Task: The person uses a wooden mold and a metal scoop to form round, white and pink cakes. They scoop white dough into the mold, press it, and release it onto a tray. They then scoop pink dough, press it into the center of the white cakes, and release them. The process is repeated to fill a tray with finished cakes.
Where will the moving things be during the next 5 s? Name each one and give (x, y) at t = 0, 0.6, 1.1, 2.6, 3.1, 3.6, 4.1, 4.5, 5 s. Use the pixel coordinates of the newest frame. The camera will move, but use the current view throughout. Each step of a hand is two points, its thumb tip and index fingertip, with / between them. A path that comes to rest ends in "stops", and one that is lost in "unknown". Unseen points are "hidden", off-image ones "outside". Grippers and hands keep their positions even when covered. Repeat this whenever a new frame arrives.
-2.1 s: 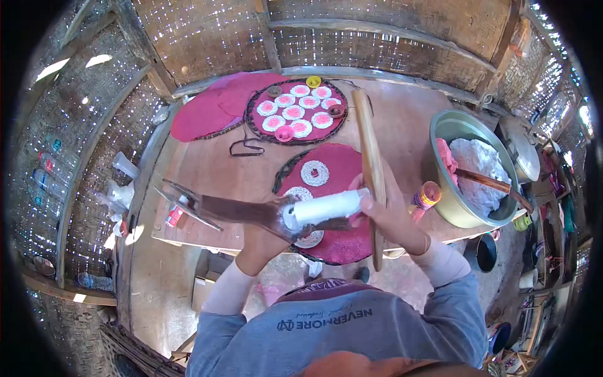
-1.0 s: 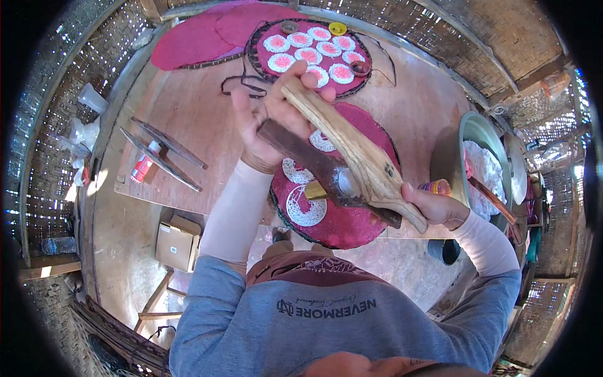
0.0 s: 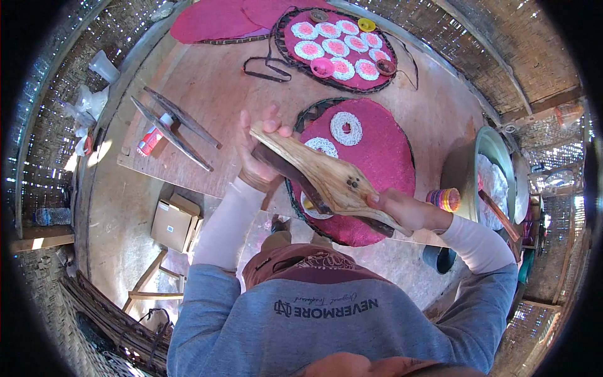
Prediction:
dark wooden press mold with brass barrel: (316, 194) (341, 157) (261, 161) (250, 143) (247, 140) (267, 134) (266, 139) (251, 135) (353, 182)
light wooden plunger with white piston: (333, 181) (372, 141) (256, 120) (250, 101) (249, 102) (272, 99) (272, 104) (257, 98) (384, 171)
white plastic ring: (318, 203) (318, 203) (318, 199) (319, 199) (323, 198) (326, 200) (331, 197) (349, 195) (359, 217)
left hand: (239, 113)/(272, 104) (357, 178)/(356, 141) (276, 159)/(252, 128) (266, 153)/(249, 124) (261, 155)/(244, 125) (281, 157)/(275, 133) (278, 153)/(277, 148) (267, 154)/(262, 138) (373, 203)/(372, 165)
right hand: (368, 196)/(370, 224) (414, 169)/(375, 178) (326, 195)/(322, 174) (320, 190)/(318, 182) (321, 220)/(334, 172) (322, 222)/(338, 173) (326, 218)/(340, 170) (340, 218)/(366, 171) (433, 233)/(405, 195)

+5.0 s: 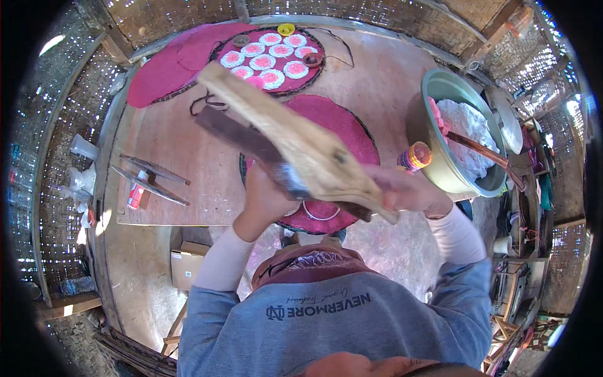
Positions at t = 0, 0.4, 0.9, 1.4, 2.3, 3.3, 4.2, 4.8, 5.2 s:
dark wooden press mold with brass barrel: (285, 172) (319, 189) (308, 196) (307, 186) (302, 175) (267, 148) (301, 169) (284, 160) (303, 148)
light wooden plunger with white piston: (309, 151) (340, 172) (326, 185) (333, 181) (313, 143) (295, 128) (310, 154) (300, 149) (323, 134)
left hand: (313, 183)/(298, 151) (210, 127)/(257, 97) (240, 140)/(248, 151) (250, 138)/(256, 154) (323, 175)/(307, 140) (299, 155)/(282, 121) (234, 121)/(244, 132) (225, 122)/(232, 133) (257, 120)/(281, 106)
right hand: (380, 190)/(345, 166) (380, 186)/(364, 216) (354, 191)/(365, 218) (357, 191)/(382, 208) (350, 192)/(334, 174) (343, 155)/(325, 150) (334, 159)/(365, 184) (322, 162)/(356, 172) (352, 143)/(371, 166)

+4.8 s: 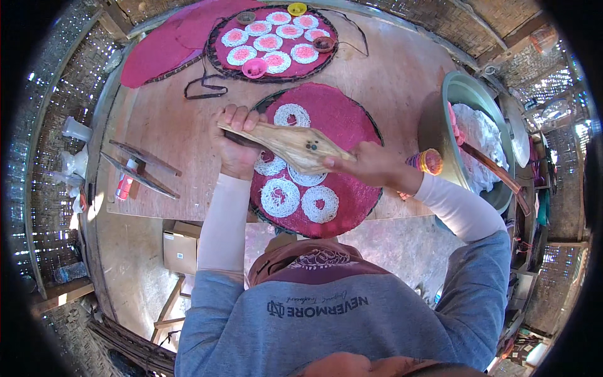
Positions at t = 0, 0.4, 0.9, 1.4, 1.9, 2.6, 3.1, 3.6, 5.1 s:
dark wooden press mold with brass barrel: (283, 158) (306, 145) (218, 143) (206, 152) (193, 148) (200, 107) (194, 115) stops
light wooden plunger with white piston: (301, 148) (329, 133) (209, 120) (196, 133) (186, 132) (194, 97) (201, 104) stops
white plastic ring: (307, 170) (307, 170) (309, 166) (325, 158) (346, 166) (349, 167) (260, 136) (61, 156) (65, 117)
translucent plastic bag: (74, 163) (74, 163) (74, 163) (74, 163) (74, 163) (74, 163) (74, 163) (74, 163) (68, 128)
left hand: (219, 111)/(227, 124) (254, 114)/(284, 97) (237, 142)/(213, 121) (216, 152)/(206, 141) (206, 151)/(185, 133) (209, 112)/(208, 115) (138, 132)/(133, 126) (78, 179)/(84, 185) (62, 120)/(71, 105)
right hand: (326, 165)/(361, 175) (362, 148)/(378, 172) (311, 191)/(311, 139) (329, 183)/(329, 127) (343, 186)/(355, 136) (353, 185)/(362, 130) (285, 157)/(270, 89) (61, 146)/(64, 151) (61, 108)/(71, 113)

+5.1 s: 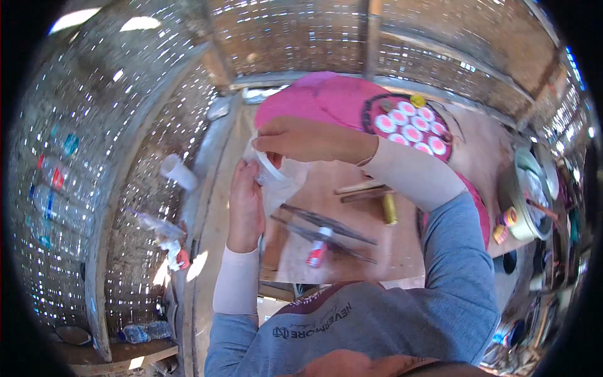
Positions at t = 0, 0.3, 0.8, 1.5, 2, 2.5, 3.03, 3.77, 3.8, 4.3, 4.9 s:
white plastic ring: (270, 163) (411, 184) (420, 218) (391, 224) hidden hidden hidden (392, 227) (392, 227) (396, 225) (398, 237)
translucent plastic bag: (275, 179) (417, 198) (429, 233) (410, 232) (404, 241) (408, 241) (413, 235) (415, 237) (414, 237) (419, 236) (423, 239)
left hand: (249, 163)/(261, 149) (380, 180)/(392, 173) (397, 229)/(402, 226) (397, 239)/(403, 232) (396, 240)/(402, 237) (390, 233)/(395, 228) (395, 222)/(392, 219) (387, 226)/(381, 225) (388, 227)/(381, 225) (389, 228)/(382, 227) (393, 226)/(386, 229)
right hand: (253, 146)/(263, 159) (410, 158)/(403, 174) (428, 222)/(420, 232) (392, 229)/(391, 229) (386, 244)/(386, 240) (398, 249)/(392, 244) (400, 236)/(395, 229) (408, 227)/(404, 215) (407, 227)/(403, 215) (408, 220)/(406, 209) (403, 223)/(400, 212)

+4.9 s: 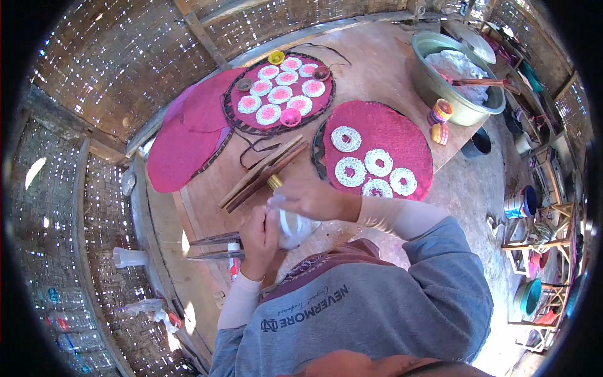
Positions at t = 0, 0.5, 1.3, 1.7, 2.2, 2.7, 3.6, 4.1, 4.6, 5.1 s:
dark wooden press mold with brass barrel: (269, 176) (269, 176) (269, 176) (269, 176) (269, 176) (269, 176) (258, 187) (365, 137) (429, 150) (428, 171)
light wooden plunger with white piston: (261, 170) (261, 170) (261, 170) (261, 170) (261, 170) (261, 170) (243, 175) (382, 131) (468, 119) (478, 85)
white plastic ring: (290, 221) (290, 217) (372, 135) stops
translucent plastic bag: (294, 222) (291, 222) (293, 217) (252, 188) (128, 274) (147, 282) stops
left hand: (275, 214)/(271, 220) (281, 226)/(275, 214) (282, 221)/(274, 209) (206, 202)/(209, 195) (118, 283)/(117, 278) (132, 289)/(128, 294) (262, 218)/(236, 192) (400, 131)/(391, 115) (448, 161)/(446, 134) (446, 167)/(442, 149)
right hand: (290, 202)/(276, 196) (307, 216)/(294, 210) (386, 147)/(379, 142) (350, 137)/(339, 131) (299, 159)/(287, 153) (312, 179)/(306, 171) (281, 176)/(266, 158) (431, 94)/(427, 75) (475, 110)/(465, 70) (511, 65)/(512, 61)

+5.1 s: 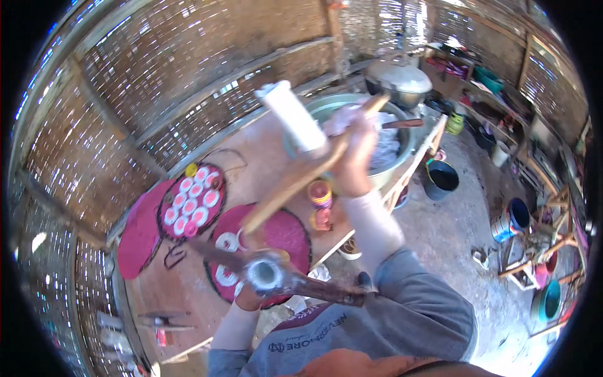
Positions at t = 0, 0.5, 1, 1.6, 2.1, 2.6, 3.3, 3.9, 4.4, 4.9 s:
dark wooden press mold with brass barrel: (268, 275) (224, 253) (242, 243) (275, 243) (239, 245) (269, 168) (228, 184) (200, 199) (195, 217) (203, 243)
light wooden plunger with white piston: (316, 162) (221, 178) (229, 180) (256, 187) (227, 198) (250, 143) (208, 168) (234, 186) (265, 198) (286, 194)
long dough scoop with dark wooden handle: (396, 124) (402, 118) (396, 89) (360, 135) (405, 121) (347, 119) (297, 147) (392, 105) (399, 122) (399, 122)
left hand: (278, 272)/(272, 254) (216, 215)/(188, 222) (225, 224)/(204, 228) (252, 222)/(224, 227) (230, 222)/(208, 210) (287, 159)/(268, 147) (232, 167)/(219, 164) (215, 190)/(199, 179) (220, 228)/(208, 212) (223, 240)/(213, 233)
right hand: (345, 111)/(348, 103) (388, 130)/(385, 124) (389, 98)/(390, 97) (361, 152)/(357, 150) (402, 141)/(401, 137) (365, 117)/(354, 111) (328, 156)/(323, 143) (397, 112)/(393, 111) (339, 138)/(335, 137) (283, 187)/(270, 201)

